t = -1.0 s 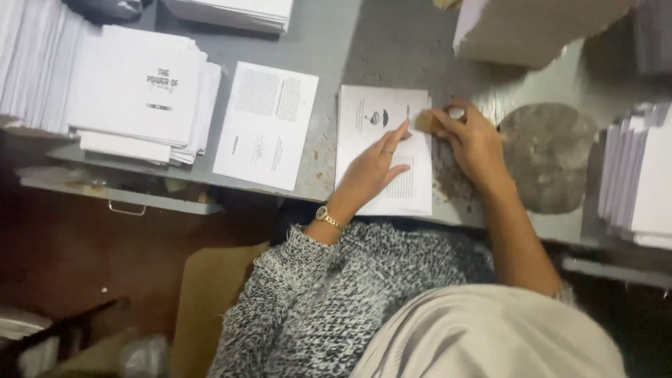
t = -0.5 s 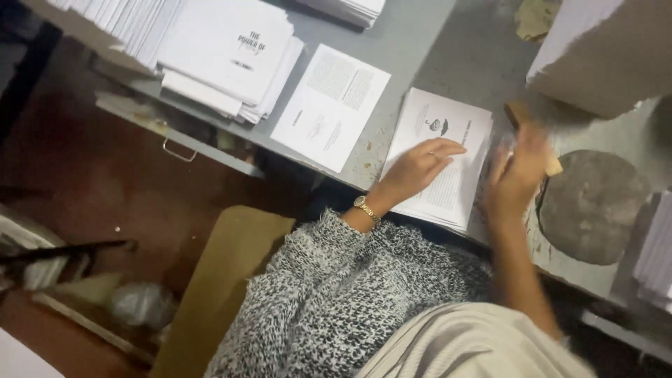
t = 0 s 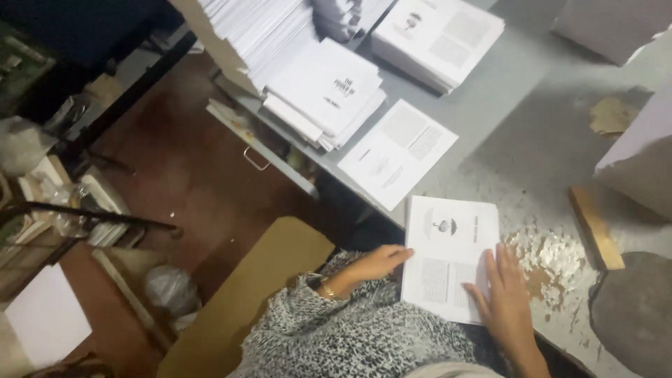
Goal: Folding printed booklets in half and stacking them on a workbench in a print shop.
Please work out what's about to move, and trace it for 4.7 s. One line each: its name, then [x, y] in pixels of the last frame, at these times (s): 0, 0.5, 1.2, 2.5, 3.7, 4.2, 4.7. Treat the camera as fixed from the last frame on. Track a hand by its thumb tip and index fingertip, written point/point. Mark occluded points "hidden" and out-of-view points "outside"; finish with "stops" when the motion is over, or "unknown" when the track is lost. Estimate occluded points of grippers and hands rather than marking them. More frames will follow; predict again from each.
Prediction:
stack of printed pages with umbrella illustration: [449, 258] [551, 276] [505, 219] [506, 217] [480, 221] [505, 242] [547, 270]
printed title sheets reading 'The Power of': [398, 153] [398, 153] [398, 153] [468, 223] [455, 232] [488, 250] [529, 275]
left hand: [417, 251]/[410, 252] [483, 261]/[478, 257] [471, 230]/[460, 208] [482, 280]/[506, 274] [423, 241]/[410, 258] [455, 272]/[439, 267] [498, 258]/[499, 237]
right hand: [462, 287]/[485, 252] [560, 295]/[571, 276] [491, 267]/[511, 248] [528, 271]/[560, 249] [496, 275]/[529, 246] [508, 284]/[524, 264] [597, 308]/[607, 276]

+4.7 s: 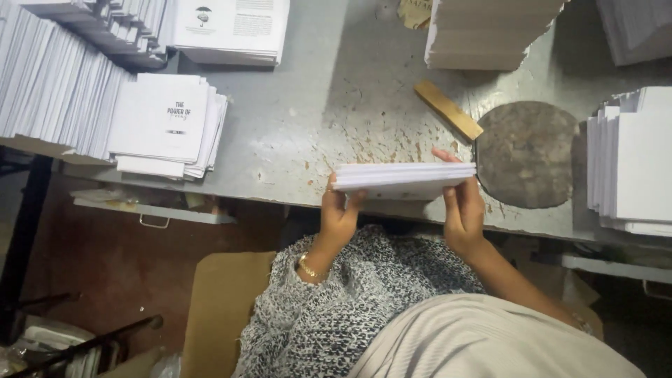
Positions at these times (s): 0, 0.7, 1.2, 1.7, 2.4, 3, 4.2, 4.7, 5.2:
stack of printed pages with umbrella illustration: [404, 176] [396, 171] [397, 171] [381, 185] [376, 180] [392, 174] [394, 178] [392, 176] [398, 164]
printed title sheets reading 'The Power of': [404, 186] [395, 171] [396, 171] [421, 156] [438, 155] [387, 185] [389, 186] [485, 146] [399, 163]
left hand: [366, 189]/[359, 171] [382, 192]/[371, 186] [372, 193]/[374, 195] [373, 192]/[379, 187] [368, 186]/[375, 185] [375, 194]/[376, 190] [370, 192]/[374, 190] [360, 185]/[379, 188] [372, 195]/[364, 185]
right hand: [451, 185]/[447, 153] [430, 173]/[443, 153] [430, 170]/[441, 160] [449, 174]/[452, 163] [473, 158]/[490, 136] [422, 180]/[434, 170] [424, 180]/[435, 169] [494, 152]/[503, 126] [431, 168]/[449, 141]

